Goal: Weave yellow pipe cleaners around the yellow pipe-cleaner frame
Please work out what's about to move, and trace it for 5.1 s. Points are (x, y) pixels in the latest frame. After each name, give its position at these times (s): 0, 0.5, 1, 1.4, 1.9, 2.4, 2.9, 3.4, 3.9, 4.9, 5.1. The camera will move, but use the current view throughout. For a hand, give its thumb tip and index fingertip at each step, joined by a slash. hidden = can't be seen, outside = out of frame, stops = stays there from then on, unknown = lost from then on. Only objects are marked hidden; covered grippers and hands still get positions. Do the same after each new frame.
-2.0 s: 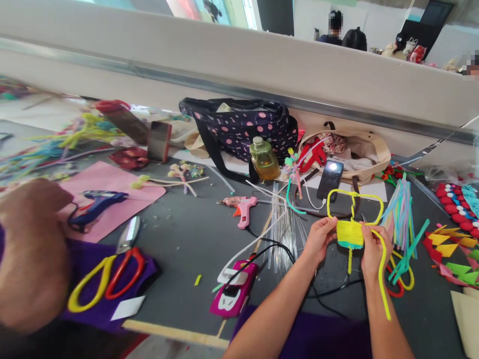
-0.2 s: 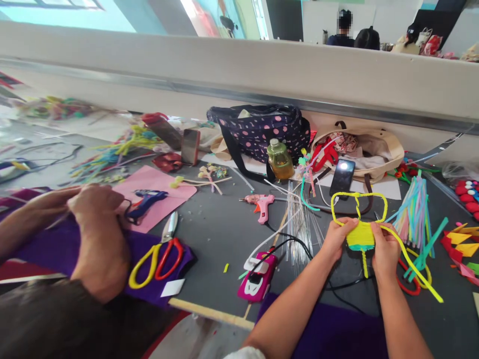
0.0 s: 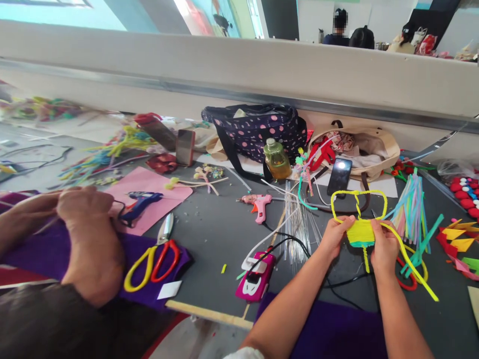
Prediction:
left hand: (356, 218)/(358, 225) (358, 220)/(360, 224) (360, 223)/(357, 226) (358, 222)/(354, 225) (360, 224)/(356, 226) (360, 225)/(356, 226) (354, 217)/(355, 224) (347, 210)/(355, 223) (348, 212)/(356, 222) (359, 223)/(355, 225) (356, 222)/(351, 224)
right hand: (373, 221)/(376, 225) (374, 221)/(375, 226) (371, 222)/(372, 226) (366, 222)/(366, 223) (369, 221)/(370, 223) (368, 222)/(369, 223) (370, 222)/(370, 224) (374, 220)/(371, 223) (376, 221)/(373, 222) (371, 221)/(369, 223) (379, 219)/(378, 222)

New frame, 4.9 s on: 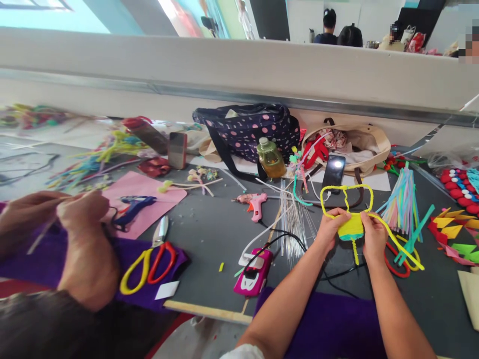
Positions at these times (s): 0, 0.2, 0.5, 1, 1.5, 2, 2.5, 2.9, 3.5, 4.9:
left hand: (352, 215)/(348, 217) (349, 214)/(344, 217) (350, 219)/(346, 221) (351, 221)/(348, 221) (350, 223)/(350, 223) (349, 218)/(345, 219) (345, 216)/(341, 216) (343, 213)/(338, 215) (341, 211)/(337, 213) (343, 206)/(344, 213)
right hand: (364, 213)/(362, 215) (371, 211)/(370, 214) (375, 210)/(376, 212) (375, 211)/(370, 209) (367, 226)/(369, 224) (375, 222)/(376, 220) (379, 214)/(379, 217) (376, 217)/(378, 228) (391, 212)/(383, 210) (369, 211)/(368, 213)

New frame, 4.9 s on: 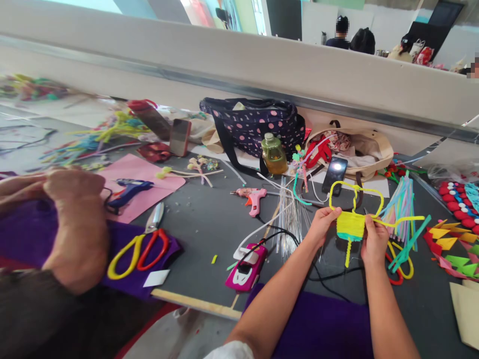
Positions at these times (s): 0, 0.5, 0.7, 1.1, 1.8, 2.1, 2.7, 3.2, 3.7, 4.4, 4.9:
yellow pipe-cleaner frame with yellow and green weaving: (352, 217) (347, 219) (346, 219) (346, 218) (348, 218) (347, 218) stops
left hand: (342, 209)/(343, 217) (350, 216)/(347, 219) stops
right hand: (367, 217)/(366, 218) (360, 218)/(359, 220) (359, 219)/(359, 221) (359, 219)/(359, 221) (358, 219)/(359, 220) (358, 219)/(358, 221) (357, 220)/(359, 225) (357, 220)/(359, 225) (358, 220)/(360, 226) (360, 220)/(361, 223) (358, 219)/(356, 224)

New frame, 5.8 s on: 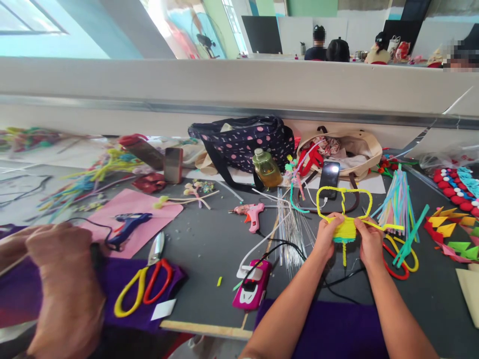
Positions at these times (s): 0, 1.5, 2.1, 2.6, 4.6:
left hand: (345, 218)/(344, 221) (347, 221)/(342, 223) (335, 211)/(342, 217) (337, 212)/(341, 217) (341, 213)/(340, 215)

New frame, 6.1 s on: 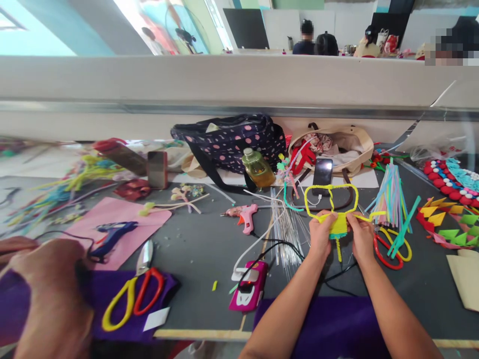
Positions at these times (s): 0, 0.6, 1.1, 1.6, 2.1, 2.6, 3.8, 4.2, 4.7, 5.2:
left hand: (337, 215)/(334, 218) (333, 213)/(333, 218) (341, 216)/(337, 220) (340, 218)/(337, 220) (340, 217)/(336, 220) (344, 218)/(339, 221) (348, 213)/(348, 212) (349, 211)/(347, 212) (342, 205)/(340, 202) unknown

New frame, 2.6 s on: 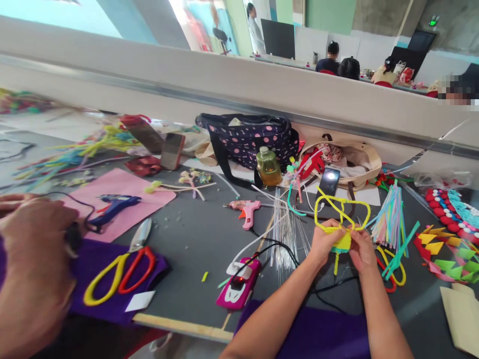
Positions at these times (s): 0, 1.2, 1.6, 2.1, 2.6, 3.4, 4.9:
left hand: (347, 231)/(341, 233) (351, 226)/(350, 226) (352, 225)/(349, 225) (345, 217)/(343, 215) unknown

